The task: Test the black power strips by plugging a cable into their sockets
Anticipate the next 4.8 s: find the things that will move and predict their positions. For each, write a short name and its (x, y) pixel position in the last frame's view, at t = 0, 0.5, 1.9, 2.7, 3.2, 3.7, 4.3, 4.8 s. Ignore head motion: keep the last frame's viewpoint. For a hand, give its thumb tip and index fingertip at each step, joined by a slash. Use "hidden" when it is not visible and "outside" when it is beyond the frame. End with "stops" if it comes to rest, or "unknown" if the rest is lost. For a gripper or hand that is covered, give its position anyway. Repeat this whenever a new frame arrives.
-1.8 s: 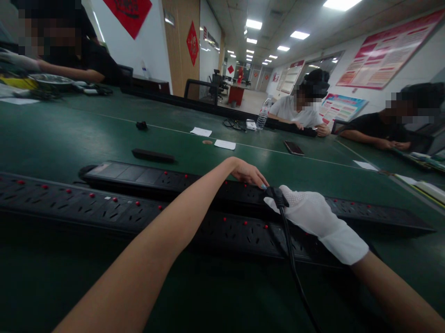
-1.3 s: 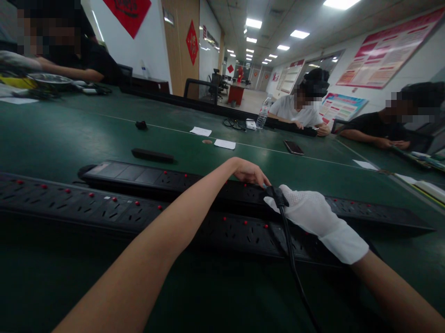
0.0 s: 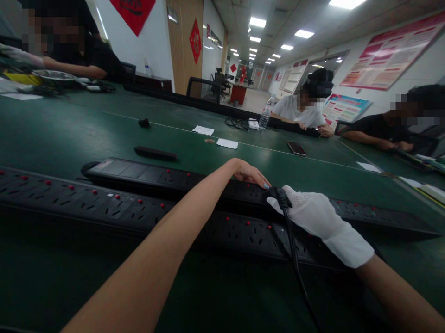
black plug with power cable: (281, 198) (281, 198) (281, 200) (280, 200) (279, 198) (285, 192) (269, 187) (258, 195)
left hand: (264, 188)/(273, 190) (264, 188)/(274, 189) (271, 179)/(276, 185) (270, 183)/(273, 185) (266, 183)/(272, 184) (260, 183)/(269, 183) (250, 182)/(254, 184) (249, 181)/(252, 183)
right hand: (273, 203)/(287, 200) (274, 202)/(287, 198) (278, 200)/(282, 193) (276, 201)/(278, 185) (269, 195)/(277, 191) (275, 189)/(276, 190) (260, 180)/(261, 187) (247, 190)/(254, 186)

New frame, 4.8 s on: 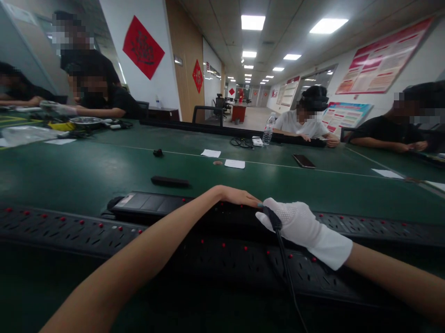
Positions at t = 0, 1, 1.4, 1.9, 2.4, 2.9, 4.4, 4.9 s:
left hand: (261, 205)/(265, 205) (265, 199)/(260, 209) (272, 197)/(261, 211) (272, 199)/(260, 212) (273, 198)/(257, 213) (269, 190)/(264, 204) (274, 187)/(267, 208) (274, 190)/(269, 205)
right hand: (261, 215)/(267, 209) (263, 219)/(267, 202) (265, 220)/(263, 197) stops

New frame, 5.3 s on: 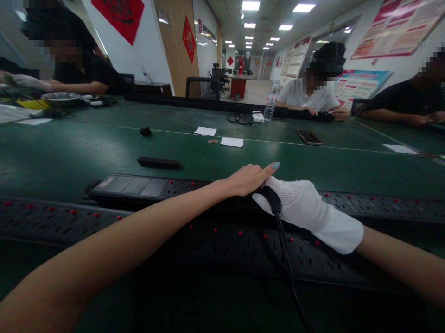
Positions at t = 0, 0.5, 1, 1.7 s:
left hand: (278, 167)/(266, 187) (280, 182)/(278, 191) stops
right hand: (259, 196)/(259, 177) (261, 199)/(264, 186) (261, 199)/(264, 185) (261, 198)/(264, 189)

